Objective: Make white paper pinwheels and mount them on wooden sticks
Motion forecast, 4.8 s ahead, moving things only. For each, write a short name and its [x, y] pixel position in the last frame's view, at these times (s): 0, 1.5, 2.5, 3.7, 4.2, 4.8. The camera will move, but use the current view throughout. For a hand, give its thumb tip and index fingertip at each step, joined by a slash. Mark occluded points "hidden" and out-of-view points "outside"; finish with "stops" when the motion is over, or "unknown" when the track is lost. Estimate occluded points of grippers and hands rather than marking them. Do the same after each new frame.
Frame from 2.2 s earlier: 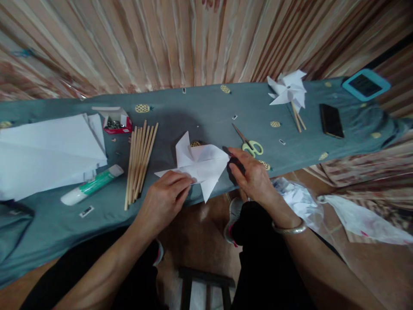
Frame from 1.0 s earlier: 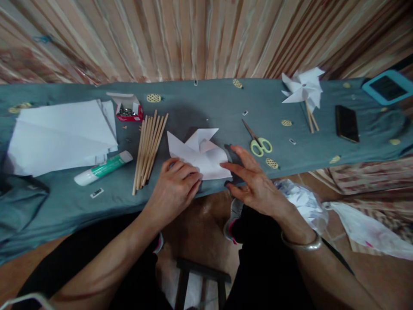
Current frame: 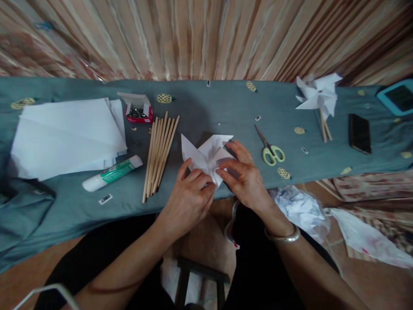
left hand: [214, 189]/[217, 189] [209, 187]/[215, 186] [212, 187]/[220, 184] [211, 188]/[220, 187] [212, 186]/[218, 182] [185, 169]/[196, 169]
right hand: [219, 170]/[217, 170] [217, 166]/[215, 170] [218, 167]/[213, 167] [213, 174]/[205, 163] stops

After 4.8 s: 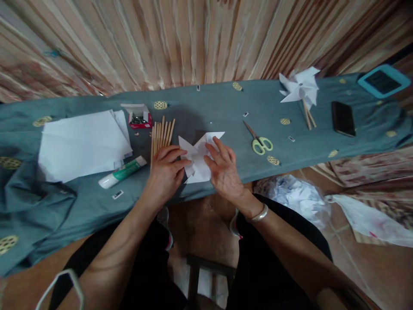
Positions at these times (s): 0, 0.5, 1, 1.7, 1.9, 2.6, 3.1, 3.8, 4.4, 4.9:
white paper pinwheel: [198, 158] [199, 158] [209, 162] [212, 164] [212, 163] [209, 159] stops
left hand: [183, 164]/[192, 164] [188, 164]/[194, 167] [201, 171]/[205, 169] [205, 170]/[206, 169] [205, 170]/[206, 169] [201, 168]/[203, 166] [201, 167]/[202, 161] stops
right hand: [209, 164]/[200, 160] [214, 165]/[202, 159] [225, 163]/[210, 159] [222, 168]/[217, 164] [221, 169]/[216, 165] [221, 172]/[215, 165] stops

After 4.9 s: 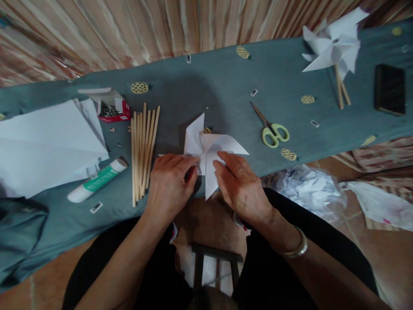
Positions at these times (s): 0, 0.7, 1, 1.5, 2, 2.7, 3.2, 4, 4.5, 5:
white paper pinwheel: [205, 154] [204, 155] [203, 155] [203, 152] [204, 154] [194, 188] [190, 186] [197, 183] [197, 179] [199, 176]
left hand: [194, 166]/[198, 162] [194, 166]/[198, 163] [192, 166]/[196, 161] [190, 166]/[196, 160] [180, 166]/[176, 151] [193, 200]/[188, 179] [191, 188]/[184, 173] [196, 184]/[190, 172] [200, 188]/[192, 171] [201, 186]/[192, 165]
right hand: [220, 175]/[210, 164] [216, 168]/[207, 154] [224, 163]/[220, 149] [219, 159]/[217, 147] [228, 152]/[221, 145] [229, 169]/[216, 155] [217, 178]/[204, 166] [210, 178]/[206, 159] [208, 171]/[211, 152] [209, 170]/[212, 155]

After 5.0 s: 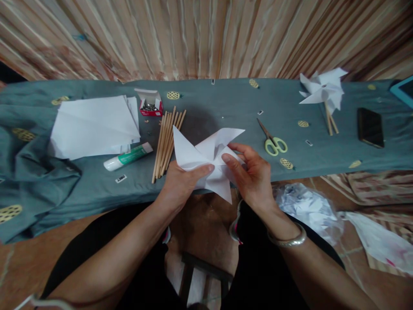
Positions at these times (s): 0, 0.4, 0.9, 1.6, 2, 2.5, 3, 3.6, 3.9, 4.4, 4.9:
white paper pinwheel: [214, 161] [213, 160] [215, 161] [213, 161] [213, 160] [213, 160] [213, 159] [212, 160] [204, 153] [214, 155] [218, 158]
left hand: [216, 166]/[209, 152] [215, 164]/[207, 156] [219, 166]/[210, 153] [217, 162]/[208, 149] [217, 161]/[205, 154] [215, 158]/[205, 154] [215, 158]/[206, 153] [214, 160]/[206, 157] [205, 152]/[197, 144] [216, 157]/[208, 152] [220, 158]/[211, 152]
right hand: [223, 155]/[226, 148] [222, 163]/[222, 165] [224, 162]/[223, 167] [219, 160]/[220, 167] [219, 162]/[220, 168] [219, 162]/[219, 168] [220, 161]/[220, 168] [220, 163]/[220, 167] [237, 172]/[232, 153] [227, 178]/[221, 176] [225, 169]/[223, 172]

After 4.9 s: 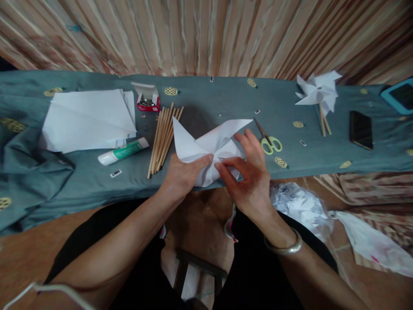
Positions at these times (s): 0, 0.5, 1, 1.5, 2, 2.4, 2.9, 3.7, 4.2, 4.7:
left hand: [216, 154]/[207, 149] [218, 156]/[211, 153] [219, 159]/[211, 156] [221, 161]/[211, 155] [214, 154]/[208, 152] [217, 163]/[213, 157] stops
right hand: [220, 165]/[218, 168] [220, 163]/[218, 168] [220, 164]/[219, 169] [221, 162]/[219, 169] [233, 161]/[231, 163] [232, 159]/[230, 163] [236, 156]/[232, 156] [240, 165]/[241, 147] [235, 162]/[239, 150] [227, 165]/[233, 150]

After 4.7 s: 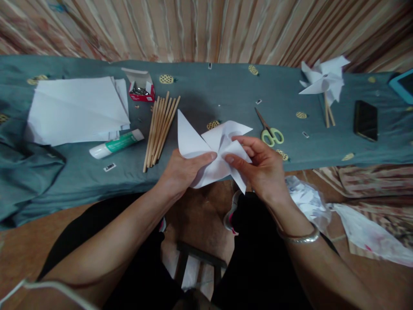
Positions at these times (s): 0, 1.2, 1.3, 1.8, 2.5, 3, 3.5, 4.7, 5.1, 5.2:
white paper pinwheel: [216, 153] [217, 154] [218, 154] [217, 155] [216, 154] [216, 153] [217, 153] [216, 154] [212, 146] [210, 143]
left hand: [217, 154]/[212, 149] [220, 156]/[212, 150] [220, 156]/[213, 151] [222, 160]/[216, 150] [220, 155]/[212, 148] [218, 155]/[210, 150] [218, 155]/[210, 150] [216, 155]/[208, 151] [215, 148]/[203, 145] [214, 146]/[201, 143]
right hand: [225, 157]/[232, 141] [221, 155]/[234, 139] [221, 155]/[234, 139] [221, 155]/[232, 139] [221, 156]/[232, 143] [231, 150]/[229, 153] [231, 149]/[230, 158] [219, 156]/[222, 160] [215, 149]/[217, 153] [213, 146]/[215, 148]

